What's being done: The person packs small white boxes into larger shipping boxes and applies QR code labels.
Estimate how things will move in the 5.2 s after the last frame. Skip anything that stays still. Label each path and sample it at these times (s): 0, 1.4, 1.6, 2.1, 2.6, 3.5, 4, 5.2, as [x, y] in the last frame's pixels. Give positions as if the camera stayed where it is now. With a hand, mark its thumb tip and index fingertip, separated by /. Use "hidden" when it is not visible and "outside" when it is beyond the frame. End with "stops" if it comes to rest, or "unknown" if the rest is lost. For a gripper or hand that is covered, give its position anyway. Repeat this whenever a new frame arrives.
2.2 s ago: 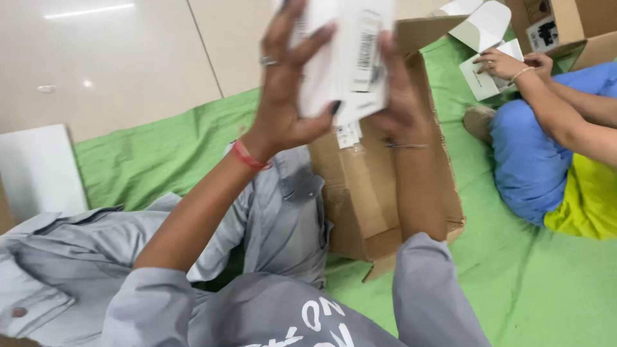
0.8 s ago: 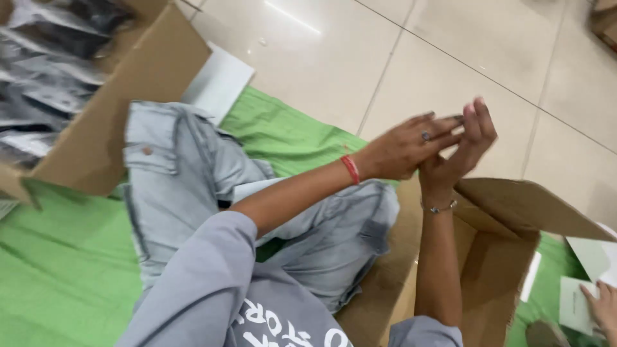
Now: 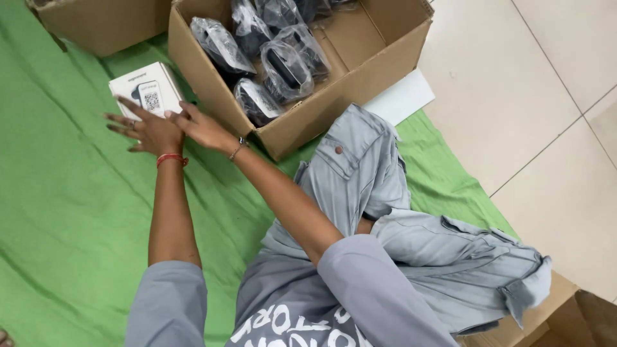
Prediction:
small white product box: [147, 94] [518, 143] [532, 138] [512, 153] [496, 148] [504, 159] [470, 161] [518, 150]
white QR code card: hidden hidden hidden hidden hidden [462, 185] [462, 185] [523, 184]
left hand: [171, 111]/[113, 97] [485, 170]/[491, 106] [483, 162]/[496, 119] [482, 168]/[512, 132] [490, 125]/[500, 119] [547, 107]/[532, 92] [469, 127]/[474, 119] [496, 174]/[498, 169]
right hand: [173, 115]/[176, 101] [499, 164]/[563, 148] [504, 159]/[572, 158] [485, 167]/[494, 159] [522, 162]/[553, 170] [587, 176]/[598, 180] [521, 159]/[532, 159] [511, 191]/[524, 190]

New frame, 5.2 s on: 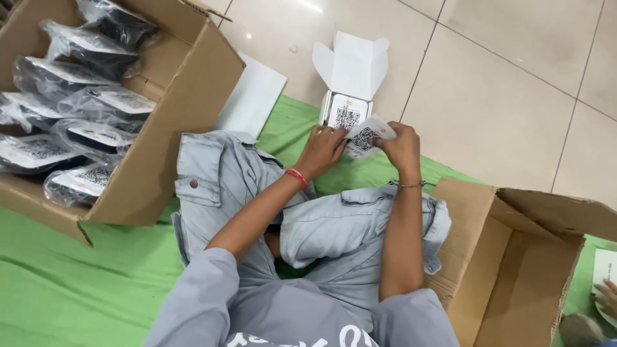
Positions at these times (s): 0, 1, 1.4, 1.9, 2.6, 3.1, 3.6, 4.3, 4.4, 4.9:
small white product box: [346, 111] [346, 131] [346, 131] [331, 131] [340, 138] [341, 125] [338, 134] stops
white QR code card: [367, 138] [476, 213] [481, 234] [481, 234] hidden hidden hidden hidden hidden hidden
plastic-wrapped QR payment device: [346, 115] [346, 115] [346, 115] [334, 131] [340, 143] [357, 149] [177, 75] [111, 102] [119, 104] [140, 111]
left hand: [346, 141]/[347, 134] [469, 242]/[468, 231] [456, 173]/[472, 158] [330, 159]/[317, 114] [332, 167]/[323, 121] [328, 176]/[320, 113] [218, 98]/[180, 60] [139, 118]/[116, 110] [134, 121]/[101, 99] [300, 72]/[288, 64]
right hand: [372, 143]/[382, 134] [462, 224]/[465, 221] [500, 180]/[513, 171] [336, 158]/[348, 114] [328, 133]/[357, 110] [360, 145]/[363, 123] [170, 95]/[183, 28] [136, 103]/[130, 95] [140, 110]/[131, 100] [384, 85]/[398, 89]

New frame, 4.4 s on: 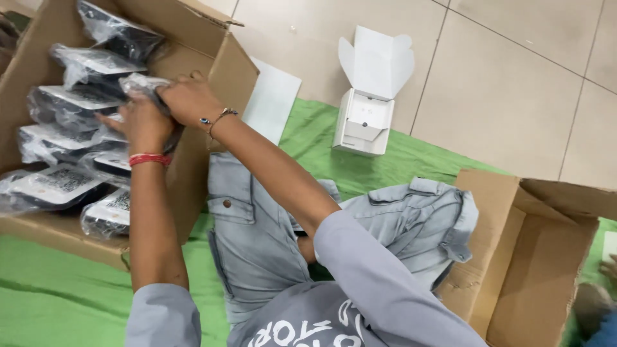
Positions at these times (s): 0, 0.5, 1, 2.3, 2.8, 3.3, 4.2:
small white product box: [363, 122] [363, 122] [366, 128] [370, 136] [367, 109] [372, 107] [377, 94]
plastic-wrapped QR payment device: [151, 98] [182, 107] stops
left hand: [164, 115]/[131, 94] [331, 59]/[316, 51] [356, 65]/[345, 76] [349, 149]/[356, 104] [356, 116]/[340, 84] [357, 135]/[343, 93] [368, 126]/[343, 84]
right hand: [172, 104]/[162, 94] [418, 70]/[431, 75] [417, 78]/[409, 77] [385, 153]/[391, 114] [388, 147]/[398, 107] [391, 128]/[417, 80] [416, 72]/[411, 64]

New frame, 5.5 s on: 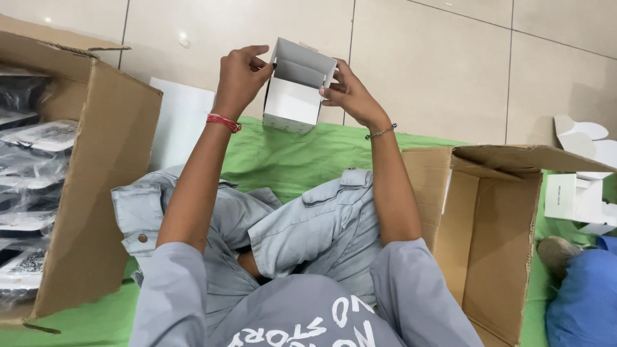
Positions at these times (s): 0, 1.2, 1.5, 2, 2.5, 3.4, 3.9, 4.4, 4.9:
small white product box: [295, 92] [295, 100] [295, 103] [292, 93] [361, 84] [550, 235] [546, 220] stops
left hand: [270, 67]/[265, 48] [277, 101]/[286, 36] [275, 129]/[279, 42] [288, 124]/[286, 72] [348, 97]/[339, 66] [524, 252]/[522, 228] [515, 221]/[552, 199] [363, 101]/[371, 63] [212, 91]/[167, 57]
right hand: [321, 91]/[324, 61] [322, 99]/[328, 52] [312, 136]/[326, 53] [296, 128]/[309, 76] [394, 82]/[366, 76] [528, 239]/[529, 233] [524, 209]/[557, 199] [529, 101]/[592, 92] [269, 95]/[290, 57]

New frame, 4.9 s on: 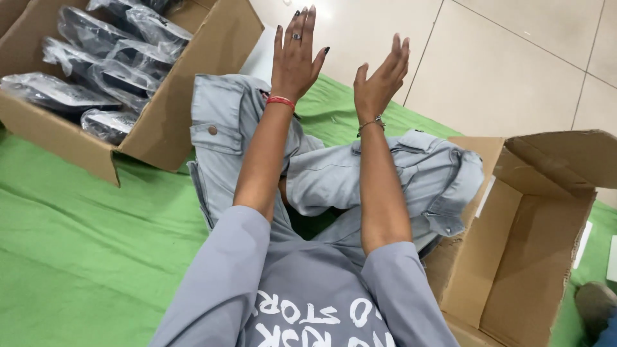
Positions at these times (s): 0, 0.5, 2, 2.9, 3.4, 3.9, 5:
small white product box: hidden hidden [78, 227] [374, 94] [364, 99] [376, 99] [378, 90]
left hand: [326, 48]/[310, 9] [325, 84]/[324, 46] [120, 220]/[39, 201] [353, 71]/[366, 91] [357, 105]/[350, 88] [367, 126]/[362, 80] [353, 118]/[338, 78]
right hand: [366, 65]/[400, 34] [361, 86]/[391, 60] [96, 220]/[67, 192] [406, 85]/[378, 90] [382, 105]/[381, 100] [367, 114]/[407, 81] [373, 117]/[400, 87]

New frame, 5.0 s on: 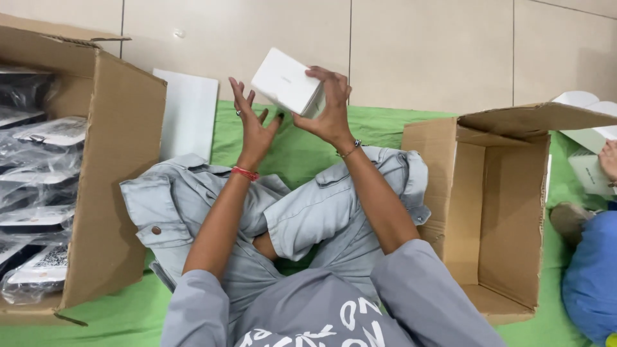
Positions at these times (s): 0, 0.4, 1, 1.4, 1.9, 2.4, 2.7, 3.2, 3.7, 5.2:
small white product box: [287, 84] [275, 82] [288, 97] [294, 94] [298, 102] [292, 97] [293, 103] [293, 103] [293, 103] [291, 95]
white QR code card: hidden hidden [290, 111] [295, 105] [295, 105] [304, 90] [390, 77] [464, 153] [470, 181] hidden
left hand: [279, 115]/[242, 79] [276, 113]/[252, 85] [256, 107]/[260, 96] [274, 112]/[266, 86] [272, 105]/[274, 82] [276, 107]/[269, 83] [366, 81]/[360, 64] [450, 154]/[449, 151] [487, 146]/[509, 129] [289, 132]/[264, 96]
right hand: [295, 113]/[309, 72] [299, 116]/[294, 72] [322, 84]/[319, 80] [338, 20]/[356, 12] [310, 79]/[343, 42] [318, 96]/[326, 89] [406, 77]/[407, 75] [465, 162]/[469, 153] [502, 136]/[524, 131] [277, 130]/[292, 68]

